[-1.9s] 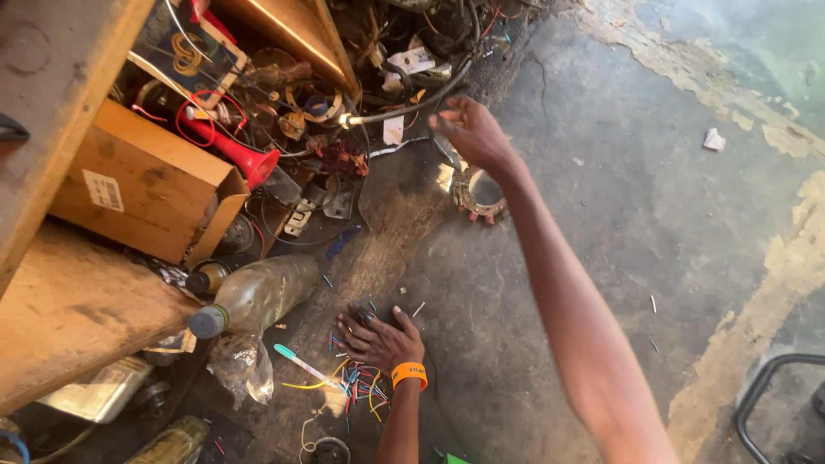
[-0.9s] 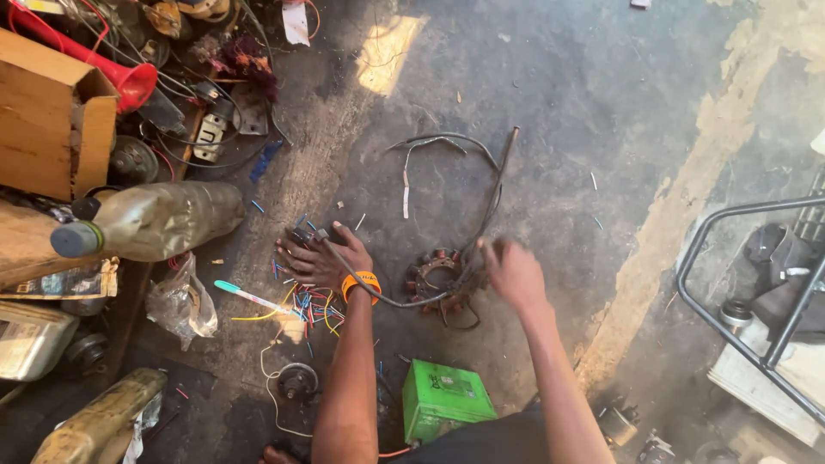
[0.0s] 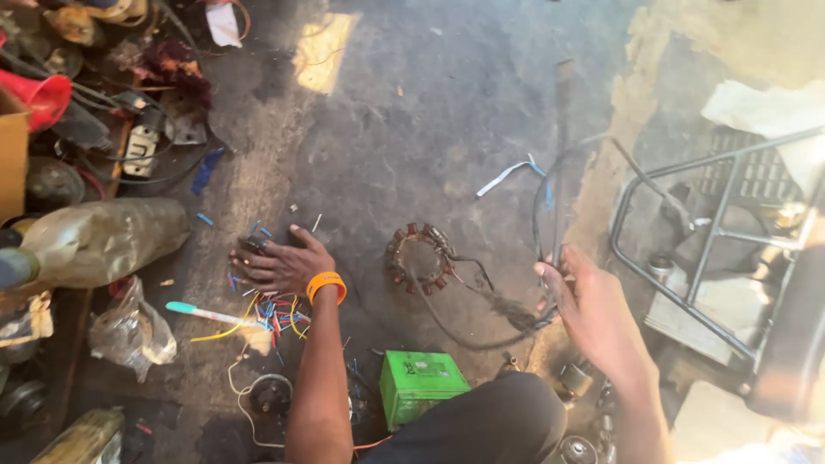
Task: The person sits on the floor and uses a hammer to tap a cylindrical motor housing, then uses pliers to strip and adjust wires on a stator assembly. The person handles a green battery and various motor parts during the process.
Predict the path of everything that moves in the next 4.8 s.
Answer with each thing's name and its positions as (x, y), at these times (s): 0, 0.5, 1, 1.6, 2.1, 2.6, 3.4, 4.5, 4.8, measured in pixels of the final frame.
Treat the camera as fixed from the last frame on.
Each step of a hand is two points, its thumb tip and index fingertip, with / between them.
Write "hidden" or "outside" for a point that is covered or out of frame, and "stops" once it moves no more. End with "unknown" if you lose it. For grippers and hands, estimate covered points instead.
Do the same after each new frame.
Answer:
ring-shaped stator with copper coils and lead: (420, 258) (420, 258) (420, 258) (420, 258) (420, 258) (420, 258) (580, 445) outside outside
long stiff black cable sleeve: (562, 174) (523, 179) (552, 161) (630, 109) hidden hidden hidden hidden hidden
thin curved black wire: (574, 146) (546, 138) (522, 221) (346, 256) (346, 256) (346, 256) outside outside outside
left hand: (293, 230)/(240, 244) (294, 230)/(246, 242) (296, 228)/(248, 240) (284, 233)/(237, 252) (284, 228)/(233, 242) (276, 218)/(222, 231) (314, 226)/(265, 217) outside outside
right hand: (542, 277)/(553, 283) (514, 256)/(529, 253) (575, 324)/(603, 285) outside outside (463, 231)/(485, 197) (613, 416)/(611, 395) outside outside

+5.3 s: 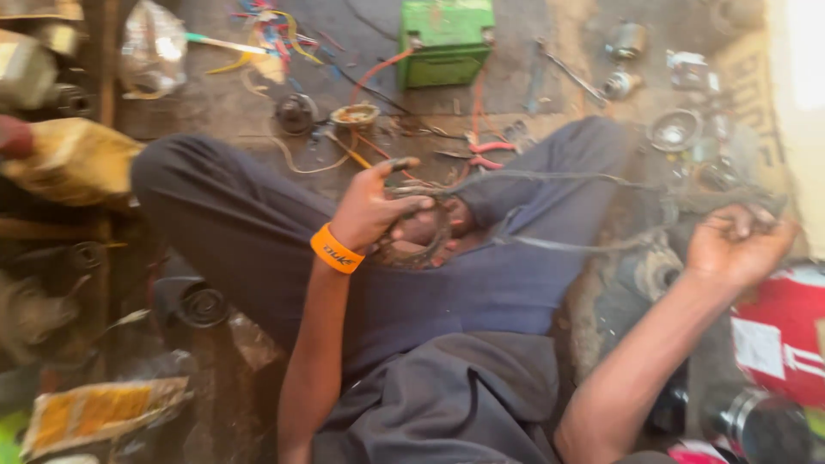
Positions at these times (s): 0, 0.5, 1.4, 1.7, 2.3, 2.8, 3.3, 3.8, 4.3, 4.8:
ring-shaped stator with copper coils and lead: (412, 226) (392, 205) (371, 191) (400, 192) (421, 214) (415, 218) (426, 213) (428, 211) (428, 211) (446, 198)
left hand: (417, 196)/(412, 165) (398, 176)/(394, 165) (374, 155)/(365, 153) (394, 164)/(391, 151) (378, 176)/(409, 168) (378, 175)/(411, 172) (366, 172)/(408, 165) (362, 173)/(400, 154) (369, 176)/(400, 158) (458, 155)/(452, 141)
right hand: (819, 217)/(802, 207) (733, 350)/(721, 346) (682, 293)/(669, 307) (652, 326)/(648, 321) (538, 207)/(510, 205) (466, 225)/(452, 218) (468, 225)/(456, 221) (469, 224)/(457, 221) (470, 225)/(458, 224) (478, 227)/(452, 237)

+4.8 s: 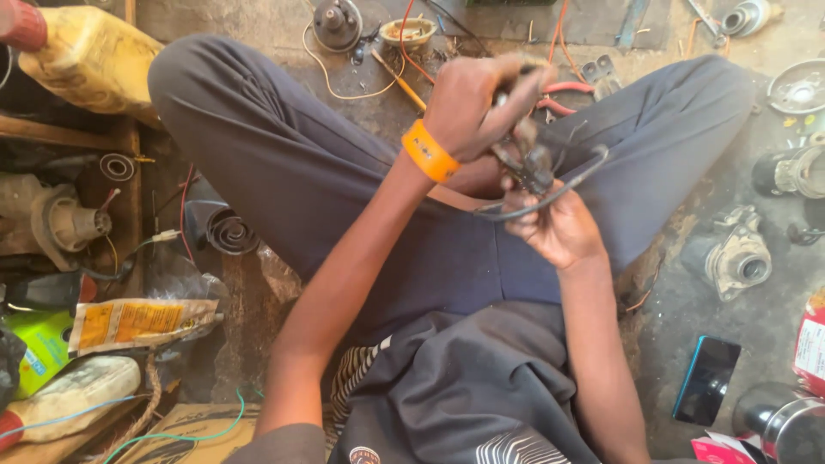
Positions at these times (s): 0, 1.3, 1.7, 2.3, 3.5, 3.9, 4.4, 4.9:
ring-shaped stator with copper coils and lead: (518, 139) (467, 82) (425, 43) (420, 60) (421, 55) (418, 58) (431, 86) (428, 94)
pink-handled needle-nose pliers: (554, 97) (554, 97) (544, 110) (558, 28) (492, 108) (479, 116) stops
left hand: (543, 83)/(536, 62) outside/(419, 26) outside outside/(397, 20) (455, 0)/(410, 31) (463, 24)/(414, 33) (471, 31)/(420, 51) (464, 28)/(422, 49)
right hand: (546, 176)/(512, 185) (554, 144)/(502, 147) (547, 129)/(558, 94) (559, 32)/(532, 24) (501, 116)/(468, 109) (486, 118)/(455, 115) (463, 147)/(480, 146) (466, 148)/(471, 129)

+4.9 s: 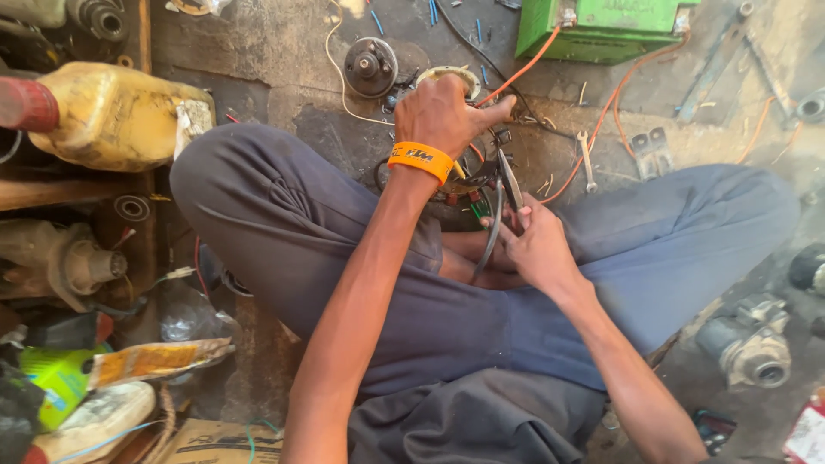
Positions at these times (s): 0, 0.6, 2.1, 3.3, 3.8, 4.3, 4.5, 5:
ring-shaped stator with copper coils and lead: (462, 165) (459, 163) (472, 150) (469, 148) (489, 137) (488, 131) stops
pink-handled needle-nose pliers: (516, 196) (524, 246) (518, 209) (510, 244) (508, 246) (488, 228) (539, 205) (520, 203)
left hand: (514, 101)/(460, 110) (521, 109)/(461, 100) (535, 122)/(485, 94) (519, 99)/(458, 107) (540, 109)/(502, 97) (542, 94)/(489, 91) (534, 85)/(478, 97) (531, 86)/(475, 97)
right hand: (496, 222)/(503, 201) (540, 255)/(543, 250) (496, 244)/(515, 234) (506, 270)/(492, 252) (507, 252)/(488, 249) (497, 235)/(470, 226) (530, 212)/(514, 204) (517, 212)/(499, 206)

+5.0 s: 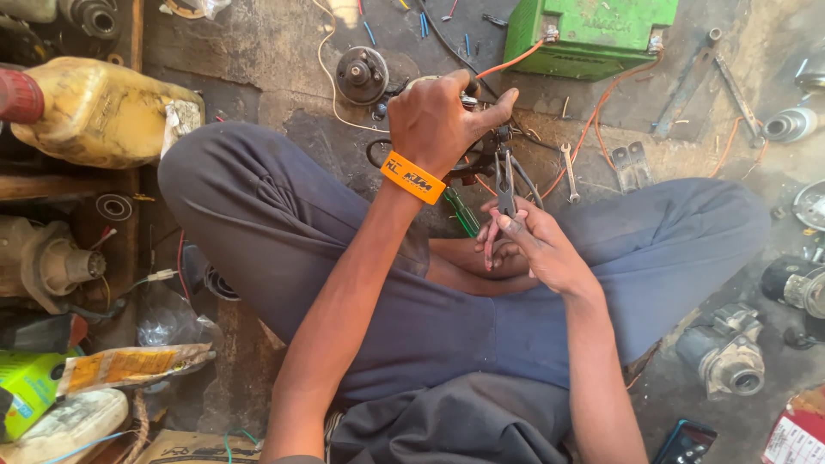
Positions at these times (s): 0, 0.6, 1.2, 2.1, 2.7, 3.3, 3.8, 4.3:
ring-shaped stator with copper coils and lead: (470, 137) (470, 136) (470, 143) (453, 199) (502, 206) (470, 221) (465, 213) (473, 211)
pink-handled needle-nose pliers: (505, 206) (500, 207) (496, 221) (518, 232) (597, 215) (582, 262) (512, 280) (521, 265)
left hand: (514, 96)/(462, 105) (520, 112)/(464, 123) (522, 137)/(461, 138) (529, 169)/(476, 150) (548, 181)/(519, 189) (538, 196)/(503, 172) (539, 172)/(483, 174) (544, 172)/(487, 175)
right hand: (502, 216)/(485, 211) (504, 214)/(483, 225) (465, 251)/(491, 255) (517, 250)/(528, 251) (620, 228)/(622, 210) (573, 287)/(551, 271) (519, 314)/(491, 287) (530, 298)/(501, 288)

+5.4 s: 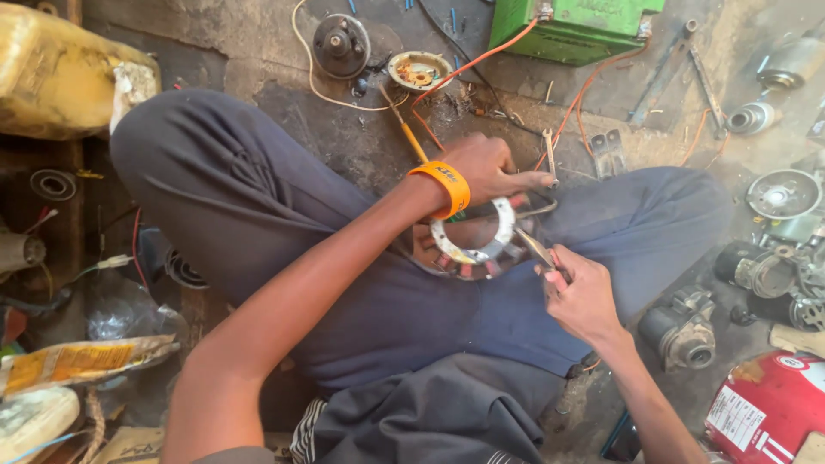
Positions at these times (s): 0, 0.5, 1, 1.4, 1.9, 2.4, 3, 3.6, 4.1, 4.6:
ring-shaped stator with copper coils and lead: (473, 232) (521, 234) (519, 226) (496, 219) (474, 172) (479, 160) (466, 135) (467, 138) (447, 147) (431, 138)
pink-handled needle-nose pliers: (544, 256) (565, 256) (575, 254) (561, 250) (553, 266) (610, 145) (537, 137) (547, 146) (557, 137) (540, 233)
left hand: (546, 189)/(484, 201) (578, 172)/(543, 206) (582, 164)/(541, 173) (566, 172)/(516, 170) (513, 98)/(478, 119) (513, 78)/(477, 101) (483, 40)/(448, 96) (511, 81)/(455, 105) (485, 159)/(472, 109) (467, 145)/(439, 113)
right hand: (542, 271)/(543, 274) (540, 274)/(552, 273) (546, 280)/(553, 269) (547, 276)/(549, 275) (544, 287)/(540, 293) (578, 170)/(566, 168) (533, 159)/(536, 114) (530, 160)/(535, 149) (546, 162)/(558, 138) (553, 268)/(559, 234)

